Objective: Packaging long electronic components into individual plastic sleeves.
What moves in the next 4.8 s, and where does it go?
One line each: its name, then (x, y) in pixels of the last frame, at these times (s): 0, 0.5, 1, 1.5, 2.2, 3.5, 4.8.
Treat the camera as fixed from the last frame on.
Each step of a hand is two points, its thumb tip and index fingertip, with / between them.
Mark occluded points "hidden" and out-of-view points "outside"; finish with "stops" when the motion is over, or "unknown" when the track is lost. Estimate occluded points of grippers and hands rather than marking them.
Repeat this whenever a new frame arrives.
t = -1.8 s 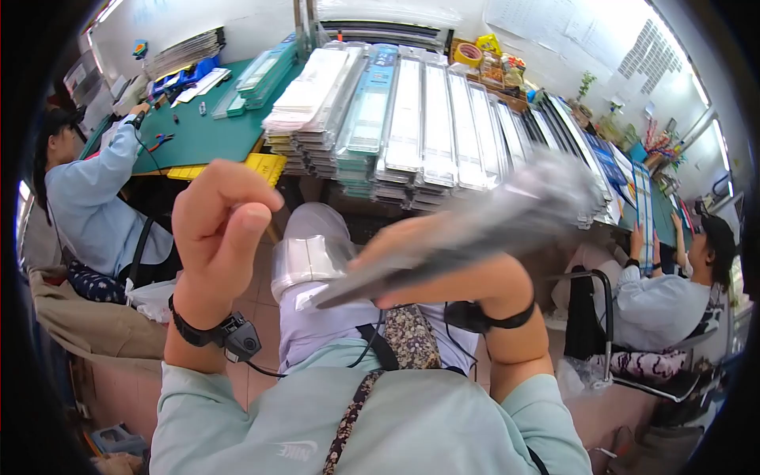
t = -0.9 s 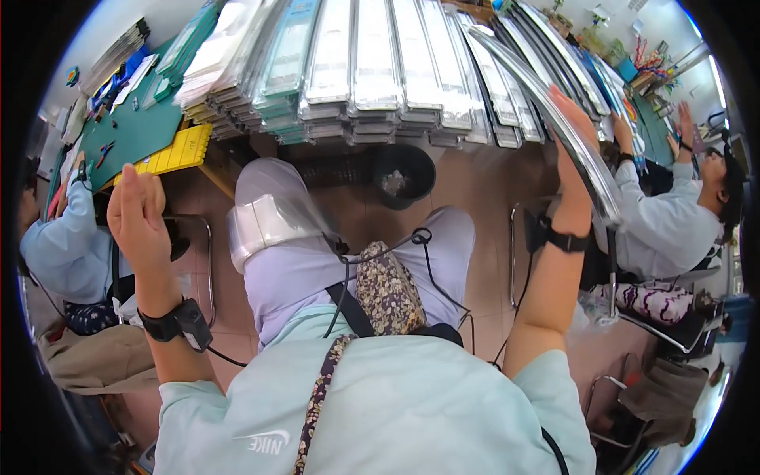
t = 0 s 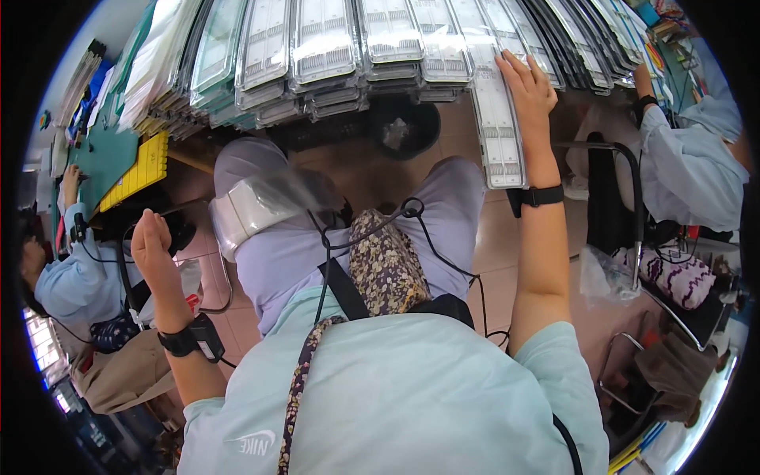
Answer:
long clear-lidded black case in a plastic sleeve: (490, 83) (491, 98) (469, 30) (462, 11) outside stops
clear plastic sleeve: hidden hidden hidden hidden hidden (360, 149) (303, 257)
left hand: (146, 212)/(158, 243) (157, 208)/(168, 238) (189, 207)/(188, 234) (188, 218)/(195, 242) (204, 213)/(212, 226) (256, 239)/(231, 202) (303, 295)/(272, 272)
right hand: (510, 87)/(498, 61) (505, 197)/(530, 171) (491, 132)/(512, 106) (482, 90)/(505, 71) (361, 182)/(359, 172) (600, 110)/(613, 104) (316, 306)/(331, 279)

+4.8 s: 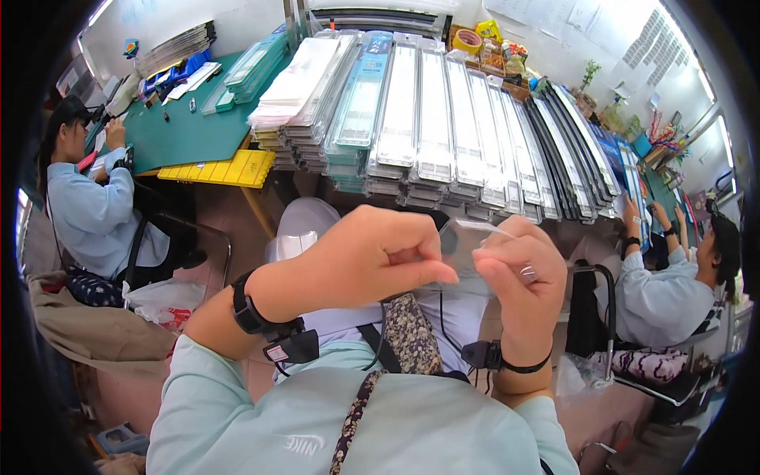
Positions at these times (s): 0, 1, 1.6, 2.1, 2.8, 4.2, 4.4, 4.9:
long clear-lidded black case: (519, 148) (519, 148) (519, 148) (540, 159) (646, 273) (549, 349) (537, 326) (574, 327)
clear plastic sleeve: (463, 252) (433, 230) (408, 244) (402, 245) (378, 247) (411, 283) (425, 270) (426, 290)
left hand: (438, 283)/(424, 265) (416, 227)/(417, 228) (367, 234)/(356, 233) (360, 227)/(349, 235) (354, 224)/(328, 225) (393, 296)/(369, 293) (415, 283)/(391, 291) (413, 290)/(395, 290)
right hand: (471, 271)/(481, 259) (531, 222)/(546, 186) (523, 228)/(535, 193) (538, 233)/(538, 209) (714, 347)/(719, 351) (692, 329)/(684, 311) (646, 368)/(654, 290) (698, 368)/(699, 291)

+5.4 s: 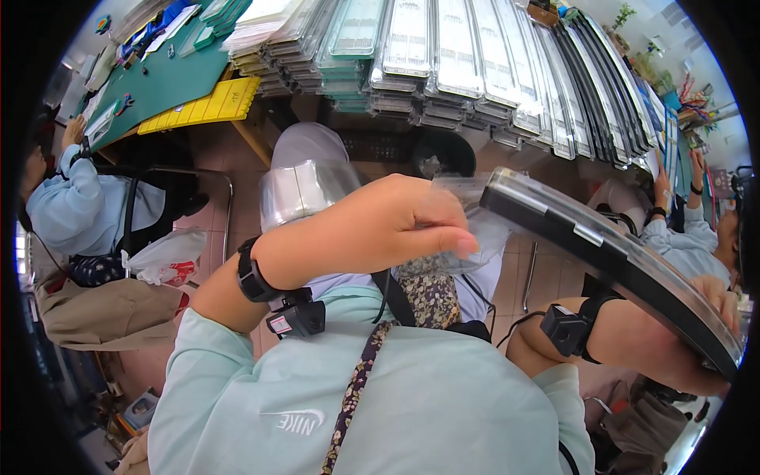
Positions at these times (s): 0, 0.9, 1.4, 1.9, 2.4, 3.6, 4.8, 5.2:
long clear-lidded black case: (623, 267) (600, 282) (604, 288) (615, 302) (637, 210) (623, 288) (522, 326) (456, 122)
clear plastic sleeve: (473, 226) (489, 209) (463, 225) (482, 236) (538, 186) (500, 232) (505, 305) (461, 117)
left hand: (464, 252)/(456, 246) (457, 251)/(482, 201) (440, 242)/(477, 208) (448, 260)/(495, 228) (514, 226)/(532, 181) (457, 246)/(412, 175) (524, 315)/(462, 259) (462, 41)/(426, 118)

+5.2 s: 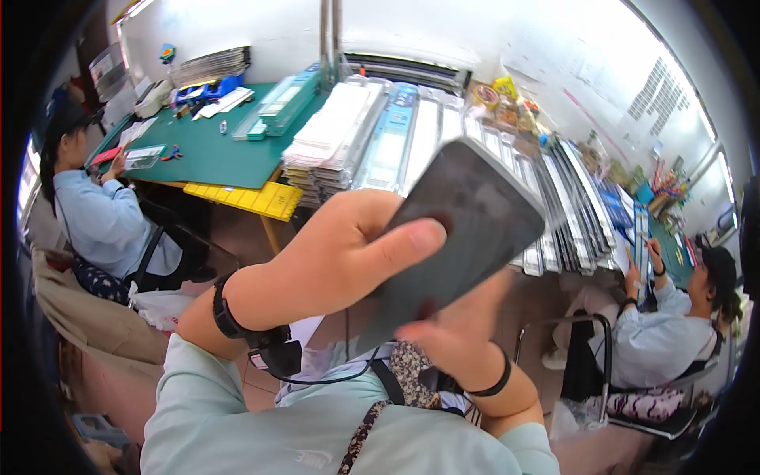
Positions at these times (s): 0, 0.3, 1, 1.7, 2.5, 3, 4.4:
long clear-lidded black case: (439, 255) (367, 231) (279, 295) (272, 304) (351, 281) (340, 339) (363, 290)
clear plastic sleeve: (439, 255) (367, 231) (279, 295) (272, 304) (351, 281) (340, 339) (363, 290)
left hand: (438, 238)/(426, 255) (332, 178)/(313, 210) (357, 52)/outside (346, 46)/outside (140, 89)/(202, 21) (219, 285)/(242, 111) (195, 190)/(235, 136)
right hand: (395, 337)/(454, 247) (321, 333)/(322, 312) (478, 46)/(335, 63) (450, 79)/(395, 3) (353, 190)/(462, 114) (297, 325)/(425, 192) (397, 214)/(391, 191)

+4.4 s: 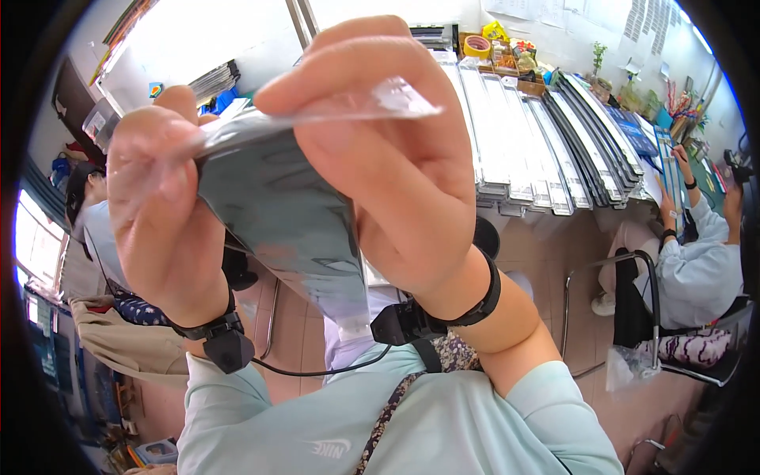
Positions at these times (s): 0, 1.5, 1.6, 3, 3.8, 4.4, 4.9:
long clear-lidded black case: (303, 226) (276, 236) (279, 235) (294, 235) (285, 225) (317, 214) (330, 208)
clear plastic sleeve: (303, 226) (276, 236) (279, 235) (294, 235) (285, 225) (317, 214) (330, 208)
left hand: (157, 177)/(179, 129) (214, 234)/(217, 258) (214, 231)/(217, 256) (225, 228)/(208, 200) (233, 232)/(267, 211) (283, 225)/(292, 196) (231, 199)/(294, 214)
right hand: (300, 140)/(275, 119) (400, 185)/(387, 180) (404, 180)/(387, 179) (424, 158)/(372, 110) (407, 211)/(325, 122) (350, 215)/(340, 147) (419, 184)/(345, 133)

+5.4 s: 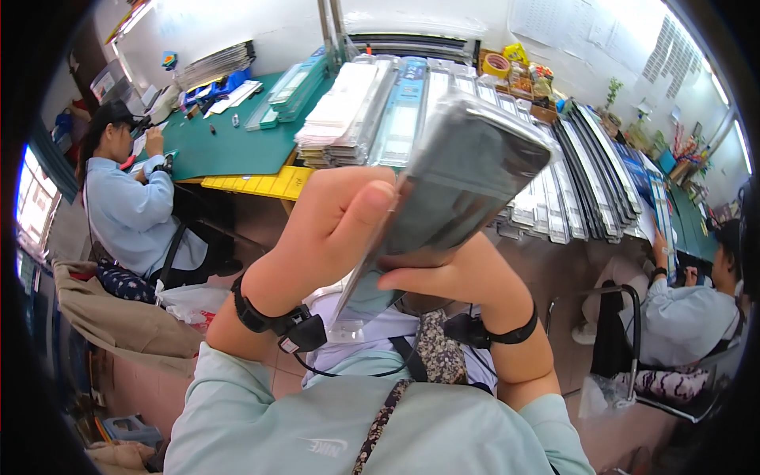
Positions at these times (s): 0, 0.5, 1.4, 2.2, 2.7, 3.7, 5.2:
long clear-lidded black case: (439, 208) (530, 362) (610, 255) (585, 239) (557, 197) (507, 172) (550, 186)
clear plastic sleeve: (439, 208) (530, 362) (610, 255) (585, 239) (557, 197) (507, 172) (550, 186)
left hand: (386, 184)/(368, 217) (349, 195)/(326, 240) (321, 195)/(316, 227) (308, 207)/(303, 241) (307, 215)/(299, 245) (320, 231)/(329, 236) (344, 248)/(331, 267)
right hand: (393, 289)/(391, 240) (641, 388)/(644, 398) (608, 283)/(619, 274) (580, 237)/(591, 228) (565, 199)/(568, 182) (521, 164)/(513, 151) (556, 222)/(552, 220)

